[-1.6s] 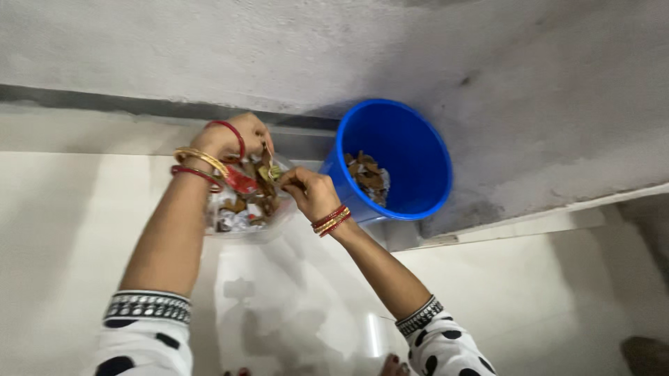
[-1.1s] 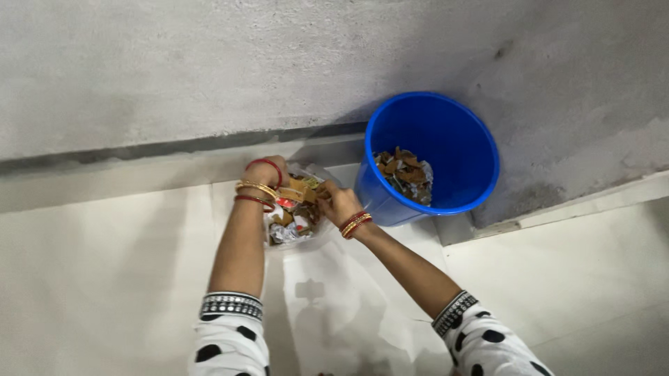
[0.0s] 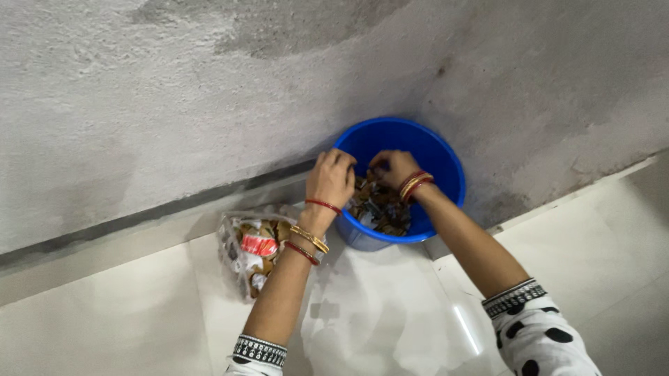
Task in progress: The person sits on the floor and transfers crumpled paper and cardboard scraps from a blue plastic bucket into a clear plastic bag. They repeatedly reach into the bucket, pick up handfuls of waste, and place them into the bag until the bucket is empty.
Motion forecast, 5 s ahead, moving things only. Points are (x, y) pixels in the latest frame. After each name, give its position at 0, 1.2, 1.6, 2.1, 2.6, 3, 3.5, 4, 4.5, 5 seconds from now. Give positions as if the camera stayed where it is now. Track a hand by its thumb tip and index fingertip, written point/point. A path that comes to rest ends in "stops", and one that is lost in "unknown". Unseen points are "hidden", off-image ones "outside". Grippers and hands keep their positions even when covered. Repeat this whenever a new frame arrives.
handful of white paper and cardboard scraps: hidden hidden hidden (379, 185) (379, 184) (382, 175) (376, 174) (307, 192) (259, 236) (259, 234)
left hand: (351, 170)/(353, 162) (364, 178)/(362, 172) (360, 175)/(361, 167) (363, 179)/(372, 155) (370, 183)/(371, 165) (372, 174)/(371, 152) (361, 169)/(360, 135) (292, 184)/(296, 150) (255, 235)/(256, 219) (247, 222)/(245, 208)
right hand: (376, 170)/(373, 161) (369, 198)/(365, 188) (378, 187)/(370, 176) (395, 179)/(386, 175) (393, 175)/(387, 168) (399, 169)/(393, 161) (403, 167)/(396, 161) (336, 197)/(326, 192) (283, 237)/(271, 231) (273, 245)/(267, 222)

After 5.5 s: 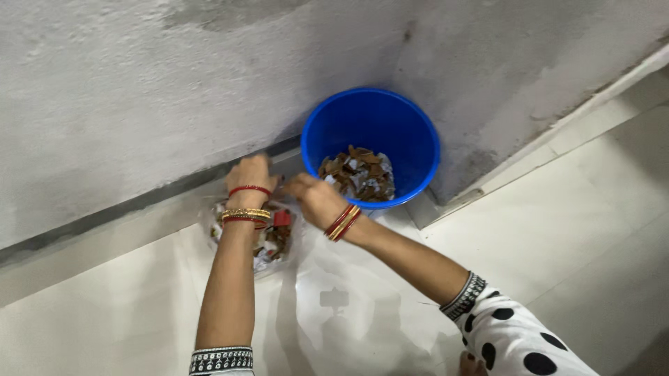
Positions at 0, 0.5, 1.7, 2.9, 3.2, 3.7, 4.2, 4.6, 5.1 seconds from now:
blue plastic bucket: (370, 148) (370, 148) (370, 148) (370, 148) (370, 148) (370, 148) (377, 149) (384, 163) (399, 189)
handful of brown cardboard scraps: hidden hidden (364, 150) (276, 214) (263, 231) stops
left hand: (275, 179)/(264, 168) (359, 144)/(356, 133) (349, 153)/(348, 151) (275, 188)/(280, 183) (247, 211)/(253, 201) (264, 177)/(265, 170) (320, 150)/(310, 135) (311, 157)/(313, 130) (328, 164)/(343, 140)
right hand: (302, 199)/(283, 190) (374, 142)/(369, 132) (368, 161)/(364, 151) (300, 208)/(285, 211) (291, 218)/(264, 219) (303, 199)/(279, 190) (401, 179)/(379, 160) (393, 189)/(387, 178) (391, 195)/(384, 184)

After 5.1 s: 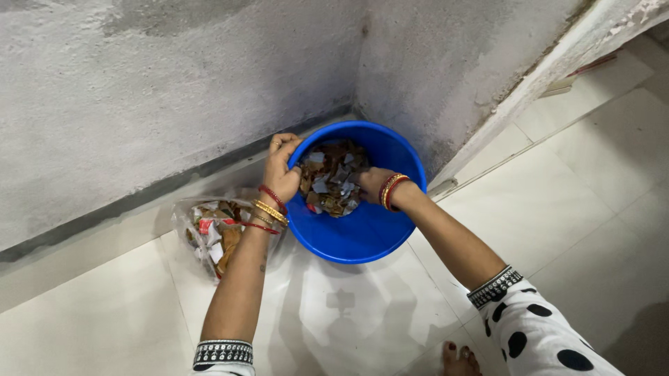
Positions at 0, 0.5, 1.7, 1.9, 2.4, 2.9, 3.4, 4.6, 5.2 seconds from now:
blue plastic bucket: (353, 191) (350, 198) (346, 185) (344, 178) (348, 179) (341, 187) (330, 193) (328, 190) (324, 188)
left hand: (292, 170)/(304, 146) (306, 160)/(310, 127) (308, 132)/(303, 111) (310, 132)/(303, 109) (295, 136)/(306, 115) (319, 134)/(316, 101) (321, 137)/(317, 99) (323, 150)/(339, 119) (310, 186)/(308, 170)
right hand: (364, 195)/(357, 184) (365, 196)/(359, 185) (353, 164)/(340, 151) (353, 164)/(337, 148) (352, 172)/(336, 158) (360, 174)/(344, 159) (352, 186)/(334, 172) (368, 181)/(340, 177) (332, 176)/(319, 166)

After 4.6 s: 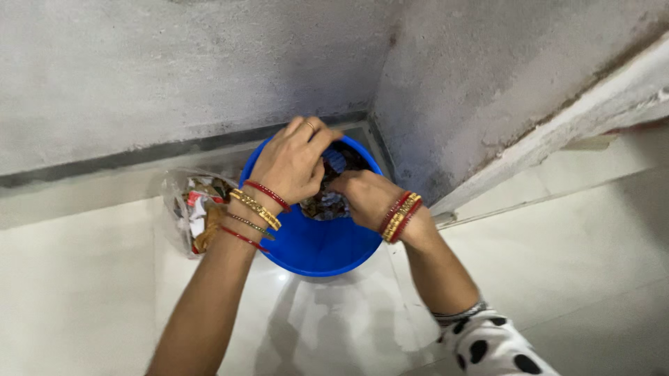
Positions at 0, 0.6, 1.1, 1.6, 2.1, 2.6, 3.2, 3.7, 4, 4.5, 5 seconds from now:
handful of scraps with ribbed white paper: hidden hidden hidden (332, 163) (335, 158) (327, 159) (224, 183) (242, 205) (234, 198) (225, 200) (225, 200)
left hand: (317, 160)/(339, 134) (306, 189)/(308, 173) (327, 206)/(329, 189) (326, 163)/(331, 152) (325, 161)/(324, 149) (329, 156)/(337, 143) (215, 175)/(218, 159) (229, 200)/(225, 189) (222, 188)/(207, 178) (255, 138)/(254, 130) (321, 169)/(318, 160)
right hand: (358, 199)/(331, 189) (329, 184)/(319, 171) (357, 223)/(345, 200) (338, 184)/(342, 160) (340, 164)/(343, 158) (329, 189)/(332, 163) (233, 225)/(233, 198) (249, 231)/(248, 207) (237, 233)/(236, 203) (262, 226)/(263, 195) (326, 169)/(328, 154)

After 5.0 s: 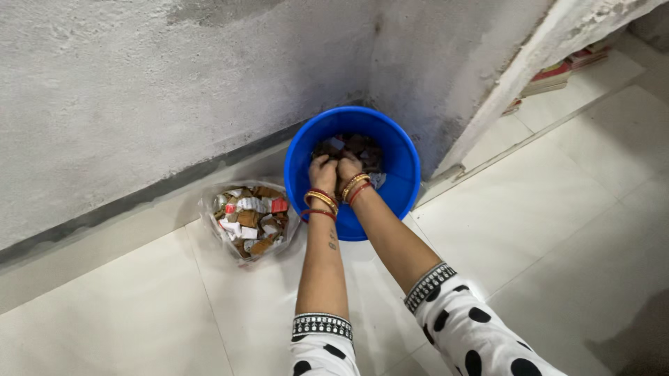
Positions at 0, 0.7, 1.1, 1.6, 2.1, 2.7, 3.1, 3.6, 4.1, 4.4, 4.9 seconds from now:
small bunch of tan cardboard scraps: hidden hidden hidden (345, 148) (262, 176) (231, 203) hidden hidden hidden hidden hidden
small bunch of brown cardboard scraps: hidden hidden hidden hidden hidden hidden hidden hidden hidden (332, 166) (282, 170)
left hand: (334, 157)/(328, 151) (326, 162)/(315, 159) (326, 157)/(317, 156) (337, 142)/(337, 136) (255, 172)/(257, 164) (238, 204)/(241, 200) (289, 151)/(289, 142) (325, 160)/(324, 153) (323, 159)/(320, 153) (328, 153)/(322, 147) (288, 165)/(288, 154)
right hand: (338, 157)/(336, 144) (338, 131)/(340, 124) (352, 136)/(352, 135) (354, 164)/(343, 145) (290, 197)/(277, 179) (281, 203)/(271, 188) (330, 160)/(323, 149) (330, 183)/(329, 169) (330, 188)/(332, 182) (351, 173)/(333, 170) (309, 190)/(290, 180)

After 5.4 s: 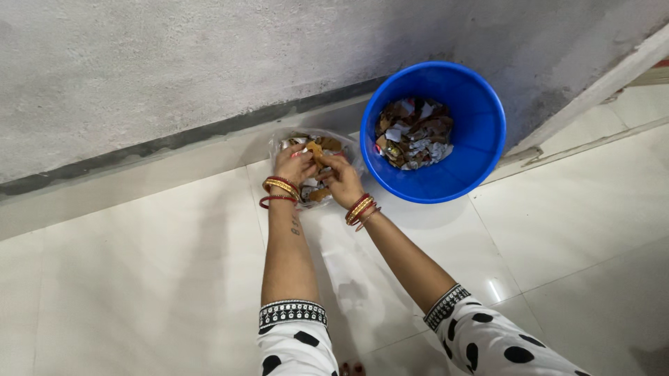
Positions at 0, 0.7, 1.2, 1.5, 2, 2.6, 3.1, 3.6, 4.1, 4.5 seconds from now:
orange-brown cardboard pieces: hidden hidden hidden hidden hidden hidden (412, 131) (421, 124) (394, 112) (321, 132)
left hand: (309, 153)/(308, 145) (293, 135)/(282, 126) (338, 99)/(328, 88) (384, 88)/(377, 76) (406, 116)/(407, 108) (406, 124)/(408, 118) (404, 131)/(399, 120) (418, 131)/(416, 116) (391, 124)/(392, 106) (318, 124)/(312, 112)
right hand: (331, 180)/(318, 157) (340, 181)/(321, 152) (400, 159)/(382, 133) (441, 144)/(427, 124) (415, 150)/(416, 145) (405, 147)/(405, 142) (429, 140)/(416, 136) (440, 135)/(430, 123) (402, 120)/(401, 114) (344, 149)/(342, 140)

